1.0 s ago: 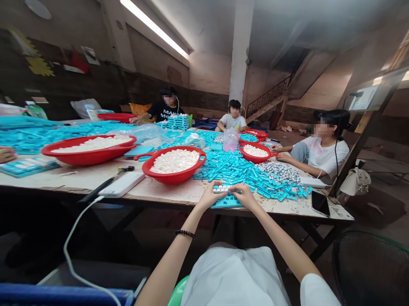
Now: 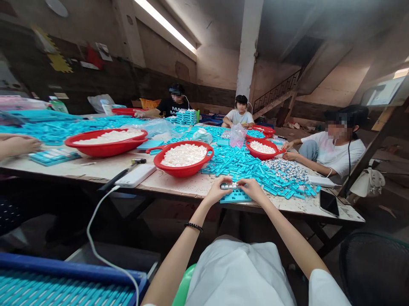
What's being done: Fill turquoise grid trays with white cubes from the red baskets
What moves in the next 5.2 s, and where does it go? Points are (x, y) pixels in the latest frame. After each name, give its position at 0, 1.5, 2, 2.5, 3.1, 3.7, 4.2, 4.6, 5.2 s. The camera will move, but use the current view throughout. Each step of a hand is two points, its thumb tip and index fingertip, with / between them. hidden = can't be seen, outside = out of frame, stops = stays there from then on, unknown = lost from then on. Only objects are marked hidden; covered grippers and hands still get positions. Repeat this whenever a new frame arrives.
small white cube: hidden hidden hidden hidden (204, 160) (238, 183) (238, 184) hidden hidden

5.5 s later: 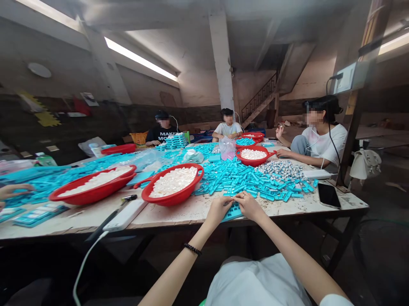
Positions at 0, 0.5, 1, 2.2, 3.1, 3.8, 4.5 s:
left hand: (232, 201)/(235, 200) (232, 201)/(236, 201) (238, 206)/(237, 197) (245, 220)/(240, 197) (246, 221)/(238, 197) (230, 196)/(233, 195) (226, 195)/(229, 197)
right hand: (240, 203)/(229, 200) (239, 202)/(230, 200) (240, 202)/(231, 200) (244, 203)/(233, 202) (286, 173)/(285, 170) (287, 173)/(285, 172) (278, 170)/(276, 167)

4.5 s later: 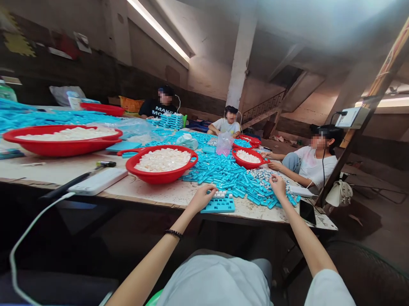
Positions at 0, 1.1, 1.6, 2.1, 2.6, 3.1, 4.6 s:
left hand: (217, 189)/(218, 192) (215, 190)/(218, 193) (215, 191)/(219, 192) (215, 191)/(219, 193) (215, 191)/(219, 192) (215, 191)/(219, 193) (167, 162)/(169, 163)
right hand: (270, 178)/(268, 176) (228, 196)/(226, 193) (229, 196)/(227, 195) (228, 195)/(228, 196) (227, 196)/(227, 197) (228, 197)/(227, 197) (228, 197)/(229, 187)

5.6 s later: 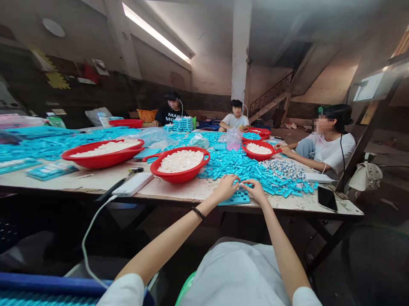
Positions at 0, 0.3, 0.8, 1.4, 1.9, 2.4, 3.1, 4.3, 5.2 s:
left hand: (238, 182)/(241, 182) (243, 198)/(246, 185) (244, 198)/(246, 186) (247, 199)/(246, 188) stops
right hand: (241, 185)/(241, 184) (241, 187)/(241, 186) (241, 187)/(241, 186) (241, 187)/(241, 186) (247, 189)/(238, 183) (248, 190)/(238, 186) (247, 190)/(239, 187) (243, 190)/(239, 189) (246, 191)/(238, 188)

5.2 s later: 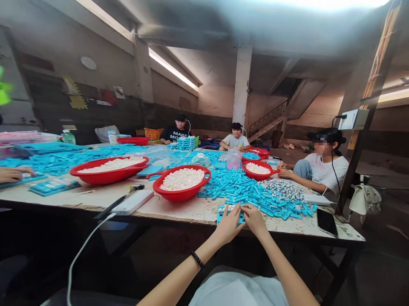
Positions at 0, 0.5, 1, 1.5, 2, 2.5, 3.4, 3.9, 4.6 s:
left hand: (247, 222)/(246, 206) (245, 223)/(246, 207) (246, 223)/(247, 208) (246, 225)/(246, 209) (244, 225)/(245, 207) (245, 227)/(246, 212) (243, 225)/(245, 206) (244, 222)/(247, 208) (229, 206)/(230, 208)
right hand: (246, 212)/(238, 208) (244, 213)/(238, 210) (245, 213)/(238, 210) (247, 218)/(239, 208) (247, 215)/(242, 207) (247, 215)/(241, 208) (256, 197)/(251, 196) (279, 189)/(278, 187) (235, 202)/(235, 202)

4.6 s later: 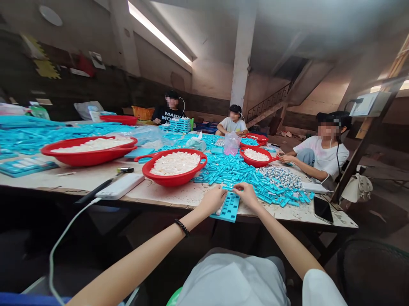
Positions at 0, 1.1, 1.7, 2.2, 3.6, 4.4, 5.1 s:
left hand: (227, 193)/(227, 195) (224, 194)/(228, 188) (224, 195)/(228, 189) (224, 191)/(229, 186) (183, 166)/(187, 164) (231, 189)/(232, 185) (224, 192)/(231, 192)
right hand: (233, 189)/(232, 189) (229, 197)/(229, 197) (229, 197)/(229, 197) (228, 198)/(227, 198) (229, 197)/(228, 198) (231, 193)/(231, 188) (230, 195)/(230, 195)

